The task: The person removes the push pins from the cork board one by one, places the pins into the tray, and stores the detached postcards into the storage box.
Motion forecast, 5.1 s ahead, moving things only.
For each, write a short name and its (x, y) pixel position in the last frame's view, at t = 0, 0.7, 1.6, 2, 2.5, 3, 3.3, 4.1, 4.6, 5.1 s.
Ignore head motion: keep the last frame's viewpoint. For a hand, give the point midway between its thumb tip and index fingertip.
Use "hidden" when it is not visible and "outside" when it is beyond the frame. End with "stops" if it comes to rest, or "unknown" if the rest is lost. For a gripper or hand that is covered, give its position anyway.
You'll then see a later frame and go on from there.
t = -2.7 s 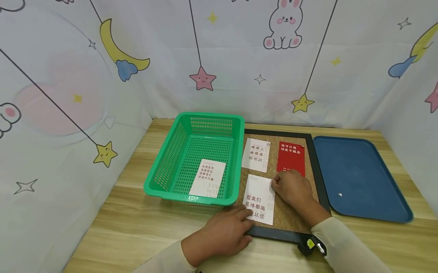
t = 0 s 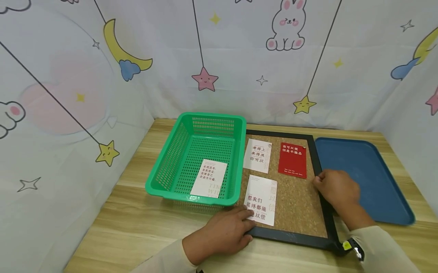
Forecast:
right hand: (312, 183) (322, 185) (316, 181) (294, 182) (272, 183) (268, 183) (269, 182) (268, 191) stops

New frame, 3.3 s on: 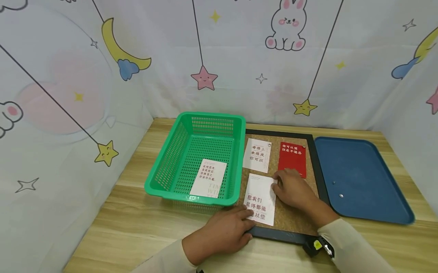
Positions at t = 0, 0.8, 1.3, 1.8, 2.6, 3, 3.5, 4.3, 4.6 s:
right hand: (269, 181) (268, 191) stops

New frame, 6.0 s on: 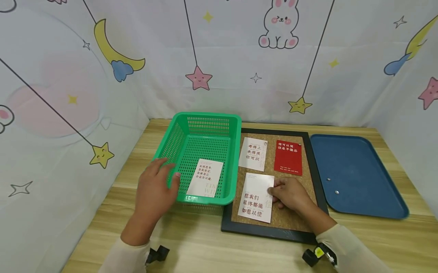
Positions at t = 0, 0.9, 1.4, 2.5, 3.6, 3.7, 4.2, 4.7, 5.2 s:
white postcard with three lines of large red text (愿我们…): (256, 198) (256, 198) (256, 197) (256, 198) (261, 184) (262, 182) (264, 172) (263, 168) (257, 168)
left hand: (172, 169) (156, 168) (147, 168) stops
right hand: (265, 189) (265, 189) (265, 189) (265, 189) (272, 173) (273, 172) (275, 165) (274, 161) (268, 159)

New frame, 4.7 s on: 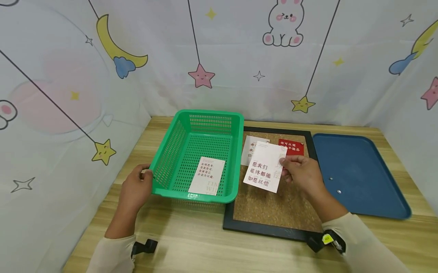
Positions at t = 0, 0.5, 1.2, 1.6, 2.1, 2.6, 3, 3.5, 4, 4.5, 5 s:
white postcard with three lines of large red text (愿我们…): (265, 167) (259, 167) (243, 169) (234, 170) (228, 171) (226, 171) (220, 171) (216, 170) (209, 171) (210, 172) (213, 174)
right hand: (277, 160) (270, 158) (254, 159) (246, 160) (240, 160) (236, 159) (230, 158) (225, 158) (217, 159) stops

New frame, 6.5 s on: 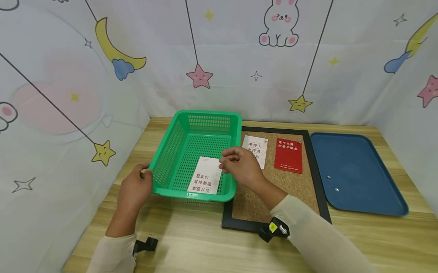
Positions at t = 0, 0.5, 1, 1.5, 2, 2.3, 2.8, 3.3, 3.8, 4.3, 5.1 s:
left hand: (146, 165) (159, 163) (210, 175) (256, 207) (264, 202) (263, 197) (262, 190) (263, 186) (262, 179) (261, 177) (259, 178)
right hand: (219, 157) (232, 152) (243, 148) (252, 146) (256, 143) (257, 142) (257, 141) (260, 143) stops

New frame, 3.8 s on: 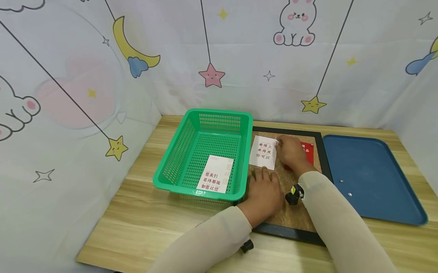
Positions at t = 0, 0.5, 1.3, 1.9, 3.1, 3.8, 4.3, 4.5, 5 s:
right hand: (273, 142) (271, 143) (272, 142) (272, 143) (273, 142) (292, 139) (307, 141) (314, 142) (326, 147)

